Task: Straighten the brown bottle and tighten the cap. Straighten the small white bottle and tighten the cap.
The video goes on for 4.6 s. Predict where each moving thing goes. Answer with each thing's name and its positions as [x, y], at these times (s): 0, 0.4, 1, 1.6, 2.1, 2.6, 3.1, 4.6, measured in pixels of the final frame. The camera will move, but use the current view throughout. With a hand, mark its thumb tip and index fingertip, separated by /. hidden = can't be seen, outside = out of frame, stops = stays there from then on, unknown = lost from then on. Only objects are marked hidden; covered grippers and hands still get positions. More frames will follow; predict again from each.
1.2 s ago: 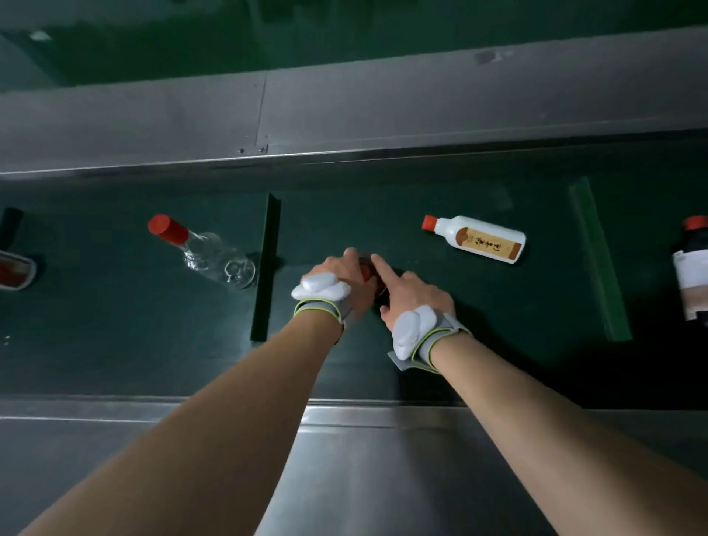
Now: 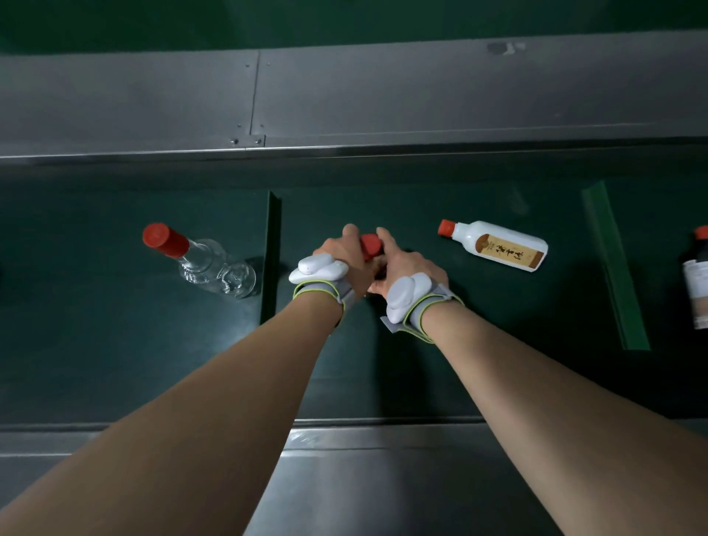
small white bottle with red cap: [498, 245] [498, 245] [498, 245] [498, 245] [488, 243] [493, 241] [539, 258] [610, 281]
left hand: [381, 252]/[354, 247] [380, 289]/[341, 279] [481, 341]/[459, 288] [542, 268]/[498, 258] [523, 217]/[456, 244] [536, 224]/[457, 227] [571, 278]/[527, 246] [633, 285]/[616, 266]
right hand: [374, 280]/[383, 222] [416, 313]/[433, 268] [491, 348]/[514, 297] [614, 363]/[618, 316] [600, 354]/[599, 308] [578, 336]/[575, 292] [591, 312]/[598, 267] [621, 303]/[618, 258]

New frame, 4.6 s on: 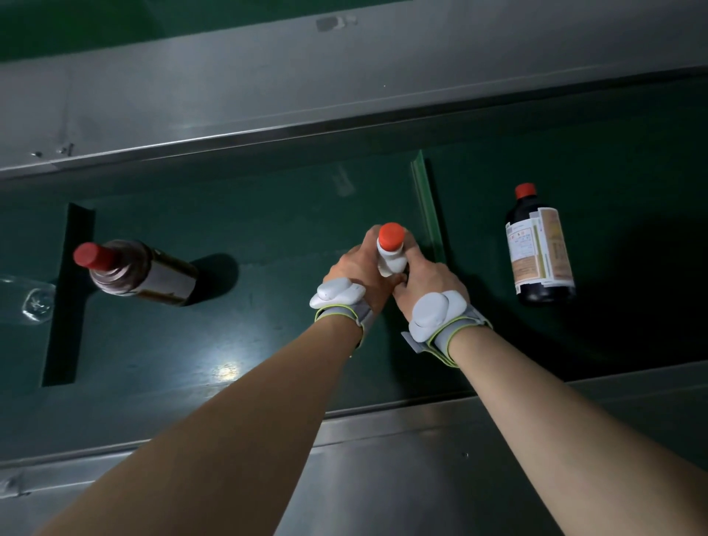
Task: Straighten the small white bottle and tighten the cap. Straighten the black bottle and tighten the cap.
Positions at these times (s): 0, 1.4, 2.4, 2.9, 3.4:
black bottle with red cap: [539, 249] [545, 247] [584, 193] [609, 193] [606, 203]
left hand: [403, 259]/[389, 241] [578, 247]/[530, 232] [645, 189]/[586, 155] [665, 191]/[618, 156] [656, 199]/[617, 163]
right hand: [403, 280]/[401, 231] [601, 288]/[604, 238] [575, 232]/[582, 207] [588, 220]/[614, 175] [595, 226]/[617, 176]

